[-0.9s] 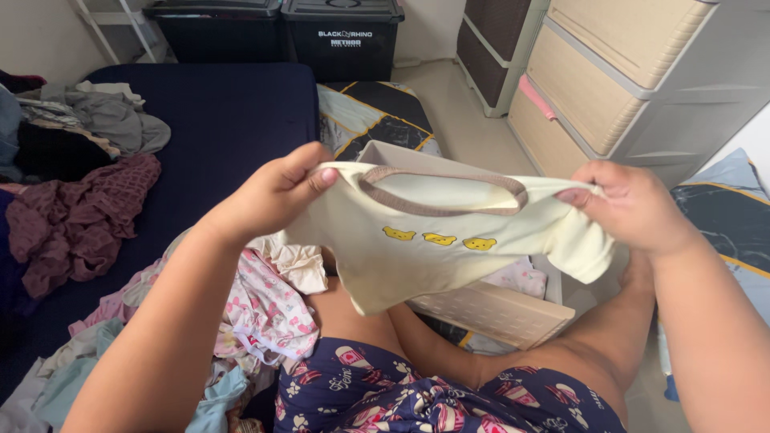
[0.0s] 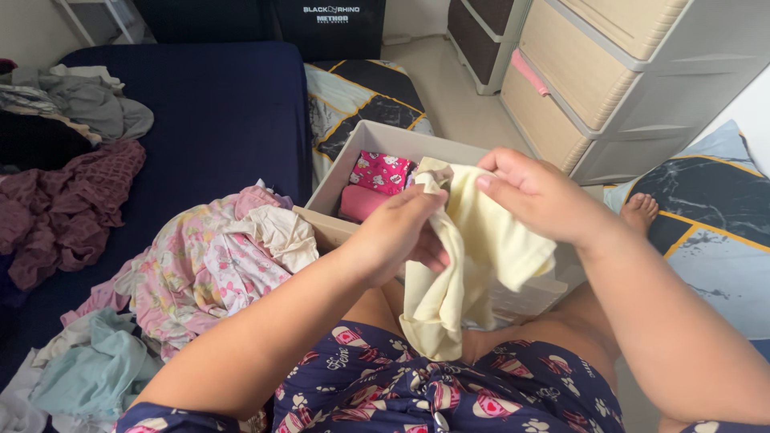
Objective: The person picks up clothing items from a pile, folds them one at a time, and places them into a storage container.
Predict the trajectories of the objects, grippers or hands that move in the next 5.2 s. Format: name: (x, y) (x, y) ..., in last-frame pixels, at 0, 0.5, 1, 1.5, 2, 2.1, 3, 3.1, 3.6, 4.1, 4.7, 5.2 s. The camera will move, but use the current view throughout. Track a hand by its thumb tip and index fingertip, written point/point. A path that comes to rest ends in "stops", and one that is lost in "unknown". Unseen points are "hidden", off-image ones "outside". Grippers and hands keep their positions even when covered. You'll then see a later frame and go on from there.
pale yellow baby T-shirt: (469, 247) (461, 251) (428, 246) (409, 226) (409, 241) (414, 238) (425, 254) (422, 254) (443, 255) (375, 208) (302, 239) (313, 288)
left hand: (437, 194)/(447, 209) (447, 234)/(441, 169) (429, 192)/(424, 173) (403, 139)/(427, 135) (411, 141)/(437, 141) (411, 138)/(436, 138) (426, 161)/(447, 163) (422, 165)/(441, 165) (412, 207)/(404, 184) (340, 147)/(331, 115) (290, 315)/(298, 298) (341, 385)/(365, 348)
right hand: (478, 189)/(468, 192) (488, 234)/(464, 202) (520, 239)/(508, 225) (427, 290)/(465, 209) (465, 286)/(467, 232) (463, 261)/(480, 236) (440, 288)/(469, 252) (455, 282)/(462, 251) (543, 231)/(534, 231) (471, 126)/(461, 123) (410, 235)/(397, 231) (387, 291)/(377, 284)

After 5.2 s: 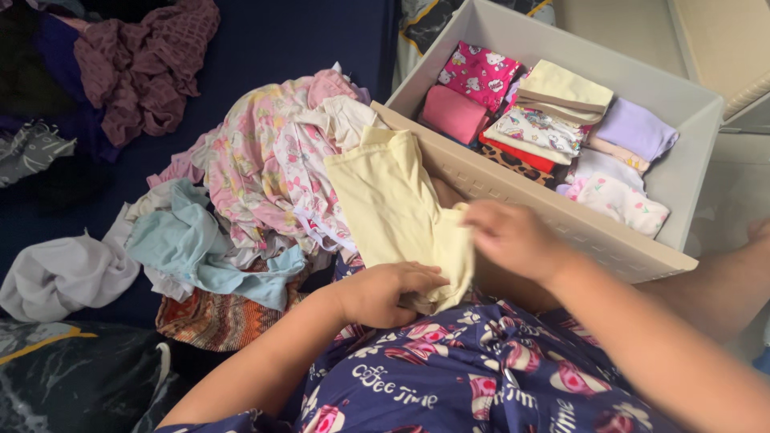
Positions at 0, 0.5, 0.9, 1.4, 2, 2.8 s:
pale yellow baby T-shirt: (397, 210) (387, 199) (385, 191) (392, 200) (438, 242) (603, 159)
left hand: (409, 317)/(442, 289) (398, 286)/(406, 268) (381, 217)/(354, 189) (384, 234)/(383, 225) (412, 222)/(394, 228) (564, 167)/(592, 136)
right hand: (478, 232)/(469, 222) (440, 248)/(423, 224) (412, 226)/(432, 225) (427, 272)/(412, 228) (458, 223)/(466, 210) (631, 146)/(656, 125)

